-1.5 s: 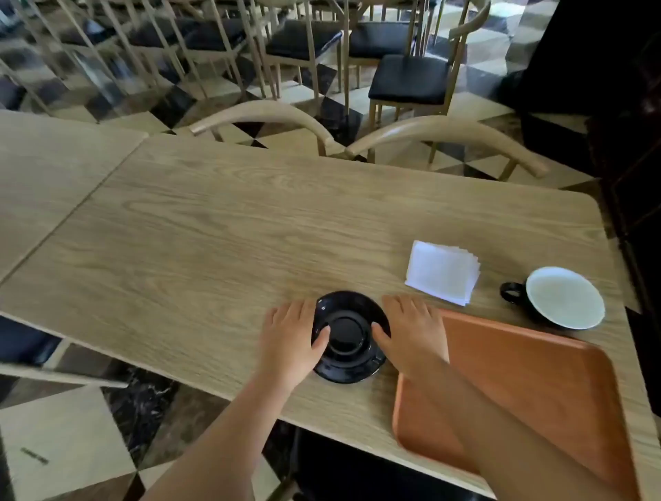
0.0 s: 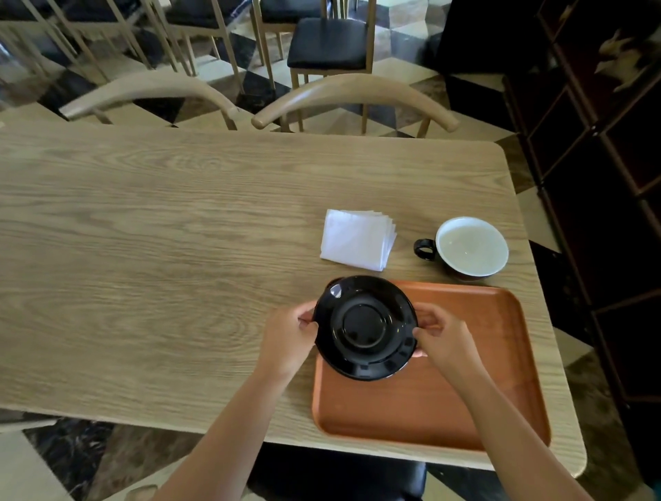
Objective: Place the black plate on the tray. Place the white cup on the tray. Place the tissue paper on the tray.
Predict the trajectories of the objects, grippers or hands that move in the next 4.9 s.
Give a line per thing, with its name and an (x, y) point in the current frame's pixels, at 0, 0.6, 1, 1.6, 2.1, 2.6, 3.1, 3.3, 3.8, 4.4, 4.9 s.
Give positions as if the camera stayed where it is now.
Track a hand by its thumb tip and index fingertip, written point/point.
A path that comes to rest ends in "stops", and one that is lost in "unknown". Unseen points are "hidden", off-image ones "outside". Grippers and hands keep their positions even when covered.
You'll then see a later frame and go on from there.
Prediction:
white cup with black handle: (471, 248) (471, 248) (471, 248) (469, 249) (497, 294) (503, 304) stops
stack of white tissue paper: (356, 240) (356, 240) (356, 240) (356, 240) (356, 240) (356, 240) (356, 240) (356, 240) (357, 237) (356, 240) (361, 223)
left hand: (310, 325)/(326, 299) (314, 313)/(311, 293) (423, 287)/(420, 245) (451, 272)/(442, 250) (471, 330)/(460, 303) (489, 334)/(469, 314) (469, 342)/(466, 296) (413, 294)/(404, 266) (341, 246)/(339, 222) (330, 240)/(337, 237) (339, 222)/(347, 211)
right hand: (416, 334)/(403, 307) (419, 325)/(408, 308) (481, 293)/(487, 249) (485, 295)/(490, 280) (518, 336)/(521, 320) (522, 349)/(527, 327) (529, 326)/(535, 305) (463, 290)/(468, 272) (375, 250)/(377, 222) (385, 251)/(395, 219) (391, 240)/(395, 221)

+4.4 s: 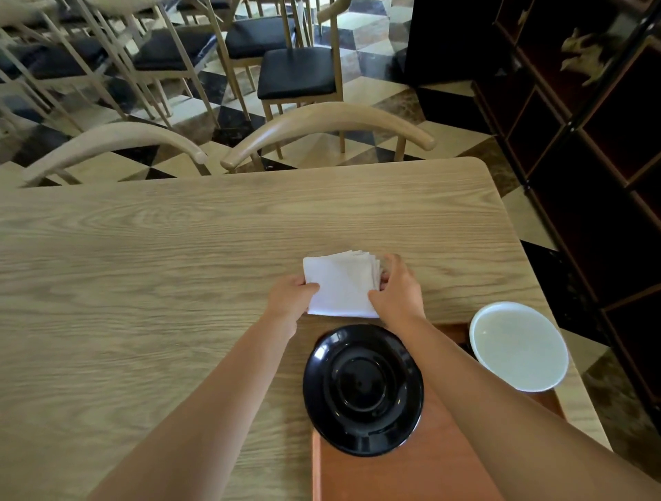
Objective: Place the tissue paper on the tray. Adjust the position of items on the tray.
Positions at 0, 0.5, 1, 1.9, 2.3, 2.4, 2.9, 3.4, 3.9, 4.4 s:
black plate: (362, 388) (362, 388) (362, 388) (362, 388) (362, 388) (362, 388) (365, 391) (365, 413) stops
stack of white tissue paper: (342, 284) (342, 274) (481, 421) (494, 458) (496, 461) (495, 460) (508, 470) stops
left hand: (314, 288)/(321, 284) (317, 277)/(325, 264) (422, 440)/(457, 420) outside/(478, 458) outside/(486, 472) outside/(485, 474) (388, 499)/(361, 446) outside/(364, 473) outside/(379, 465) (494, 362)/(466, 308)
right hand: (376, 292)/(382, 255) (379, 287)/(381, 266) (542, 426)/(553, 418) outside/(523, 463) outside/(518, 462) outside/(518, 461) (421, 476)/(406, 430) outside/(410, 462) outside/(411, 461) (538, 361)/(543, 312)

